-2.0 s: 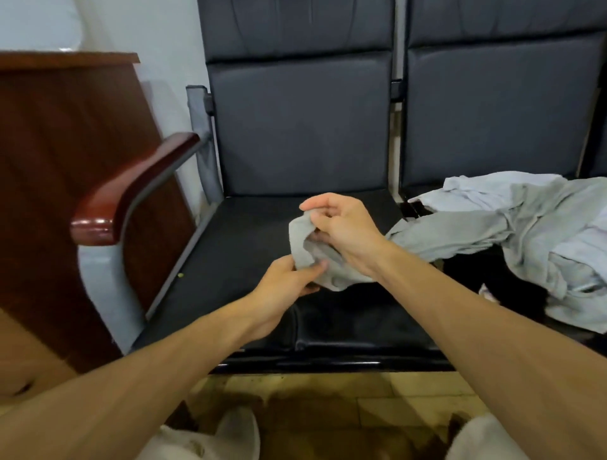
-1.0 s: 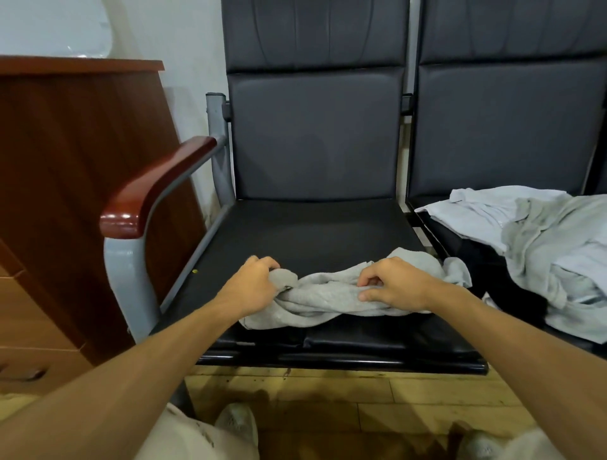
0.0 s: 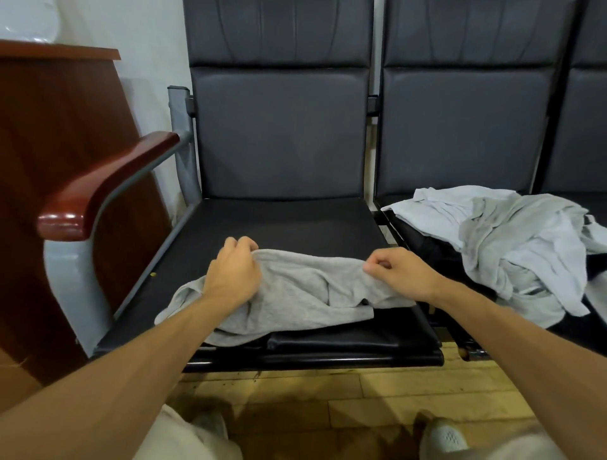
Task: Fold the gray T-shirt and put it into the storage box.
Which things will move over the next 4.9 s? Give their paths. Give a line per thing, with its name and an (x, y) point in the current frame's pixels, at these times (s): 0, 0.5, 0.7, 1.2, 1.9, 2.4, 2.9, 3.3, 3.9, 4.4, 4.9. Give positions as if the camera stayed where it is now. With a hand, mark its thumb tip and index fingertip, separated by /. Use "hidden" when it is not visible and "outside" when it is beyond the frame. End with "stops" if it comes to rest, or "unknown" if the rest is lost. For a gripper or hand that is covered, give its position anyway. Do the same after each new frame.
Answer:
gray sleeveless T-shirt: (294, 294) (303, 268) (325, 286) (312, 287) (318, 276) (293, 286) (294, 288) (306, 277) (291, 324) (290, 311) (259, 298)
left hand: (249, 255)/(256, 248) (327, 307)/(326, 308) (322, 270)/(326, 278) (268, 246)/(288, 251) (323, 275)/(302, 260) (254, 210)/(275, 219) (222, 234)/(226, 236) (262, 241)/(273, 232) (285, 252)/(298, 262) (276, 287)/(284, 285) (203, 267)/(208, 252)
right hand: (363, 266)/(368, 278) (387, 228)/(376, 235) (394, 240)/(389, 241) (343, 240)/(348, 256) (324, 215)/(312, 225) (299, 269)/(308, 247) (315, 253)/(318, 256) (315, 231)/(308, 224) (296, 320)/(283, 320) (333, 302)/(335, 286) (298, 288)/(305, 267)

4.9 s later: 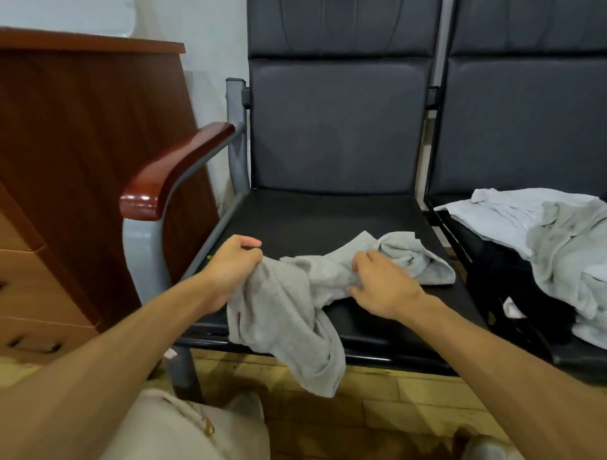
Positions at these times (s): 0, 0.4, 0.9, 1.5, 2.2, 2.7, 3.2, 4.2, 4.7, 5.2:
gray sleeveless T-shirt: (308, 289) (298, 302) (333, 306) (336, 314) (327, 293) (341, 304) (345, 303) (322, 289) (327, 292) (343, 297)
left hand: (258, 254)/(262, 240) (272, 298)/(257, 298) (304, 261)/(300, 280) (335, 288)/(321, 305) (264, 230)/(262, 230) (278, 262)/(272, 251) (281, 260)/(289, 256) (231, 223)/(237, 227) (238, 247)/(247, 248) (240, 242)/(241, 254)
right hand: (348, 282)/(355, 262) (333, 283)/(339, 292) (393, 261)/(397, 242) (357, 303)/(348, 296) (397, 250)/(405, 249) (410, 282)/(391, 279) (407, 277)/(396, 277) (427, 263)/(419, 256) (428, 240)/(417, 254) (444, 245)/(437, 249)

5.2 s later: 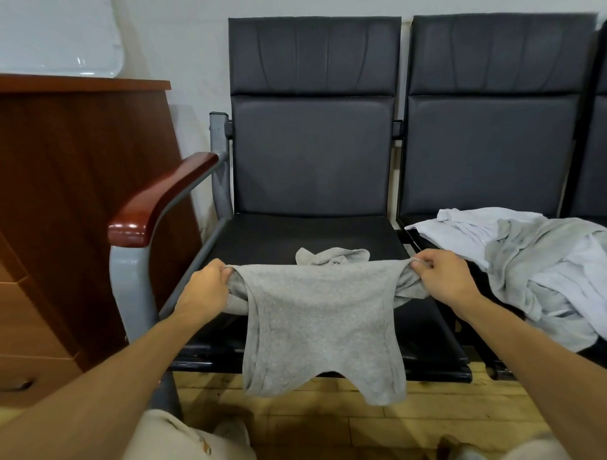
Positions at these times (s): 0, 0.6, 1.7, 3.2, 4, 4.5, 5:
gray sleeveless T-shirt: (324, 313) (330, 301) (332, 296) (329, 327) (314, 310) (320, 301) (325, 305)
left hand: (226, 265)/(227, 277) (248, 206)/(262, 209) (214, 38)/(230, 54) (242, 218)/(237, 225) (262, 228)/(262, 226) (274, 241)/(279, 232) (310, 361)/(315, 353)
right hand: (412, 261)/(406, 265) (396, 215)/(395, 214) (495, 62)/(461, 50) (394, 216)/(395, 213) (356, 229)/(359, 226) (361, 238)/(356, 225) (373, 322)/(363, 319)

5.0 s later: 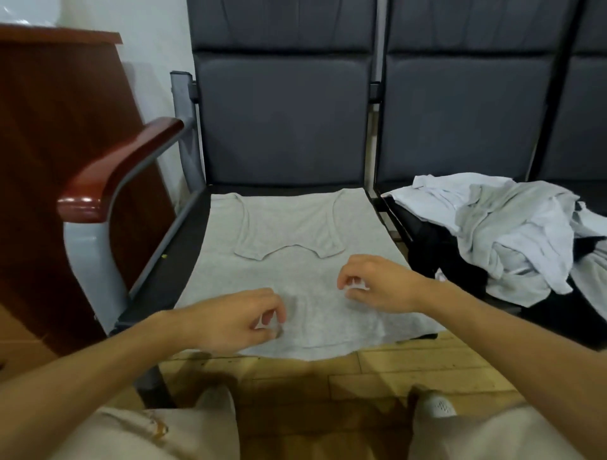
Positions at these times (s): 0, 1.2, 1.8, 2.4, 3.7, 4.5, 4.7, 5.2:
gray sleeveless T-shirt: (299, 275) (301, 258) (301, 244) (292, 244) (295, 263) (304, 243) (302, 241) (304, 253)
left hand: (283, 329)/(288, 321) (306, 294)/(293, 294) (222, 271)/(227, 275) (173, 262)/(188, 256) (189, 245)/(207, 248) (191, 184)/(199, 186) (198, 182)/(205, 187) (222, 211)/(212, 198)
right hand: (345, 289)/(336, 287) (354, 273)/(358, 283) (388, 227)/(393, 235) (397, 231)/(391, 228) (381, 257)/(376, 269) (392, 189)/(384, 196) (383, 187)/(378, 191) (366, 211)/(359, 204)

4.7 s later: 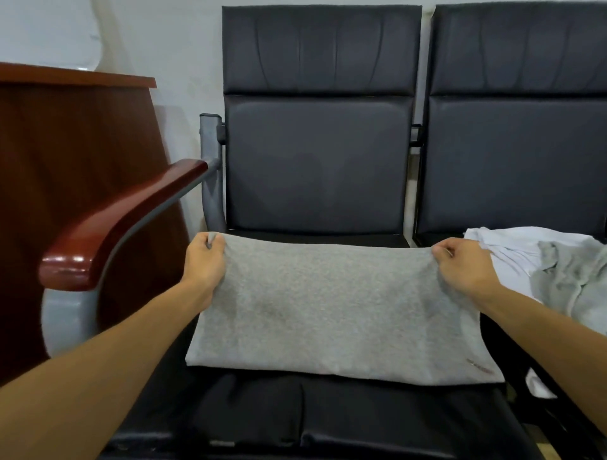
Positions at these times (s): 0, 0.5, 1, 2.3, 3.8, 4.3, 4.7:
gray sleeveless T-shirt: (337, 311) (336, 322) (329, 332) (343, 367) (388, 373) (321, 390) (316, 386)
left hand: (216, 234)/(223, 239) (241, 264)/(231, 247) (257, 359)/(263, 333) (254, 295)/(250, 307) (379, 384)/(372, 351) (252, 340)/(248, 329) (276, 351)/(260, 340)
right hand: (439, 246)/(431, 250) (414, 272)/(404, 263) (372, 360)/(373, 329) (357, 364)/(344, 333) (452, 345)/(442, 329) (361, 357)/(392, 371) (345, 338)/(360, 339)

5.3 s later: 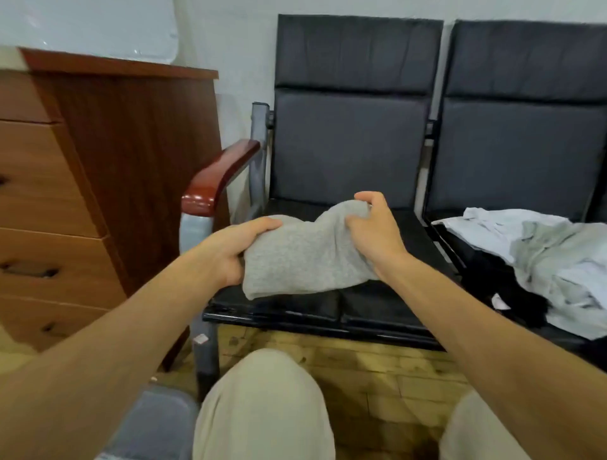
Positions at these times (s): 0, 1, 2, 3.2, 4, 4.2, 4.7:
gray sleeveless T-shirt: (308, 254) outside outside hidden hidden hidden hidden
gray T-shirt: (555, 258) (555, 258) (555, 258) (555, 258) (565, 245) (560, 239) (462, 255)
left hand: (285, 227)/(287, 236) outside (103, 390)/(121, 384) (473, 288)/(490, 293) (431, 276)/(448, 284) (421, 268)/(442, 272) (387, 230)/(393, 245)
right hand: (356, 218)/(356, 191) outside (180, 345)/(184, 350) (509, 290)/(515, 276) (529, 253)/(535, 254) (508, 244)/(515, 239) (396, 264)/(387, 251)

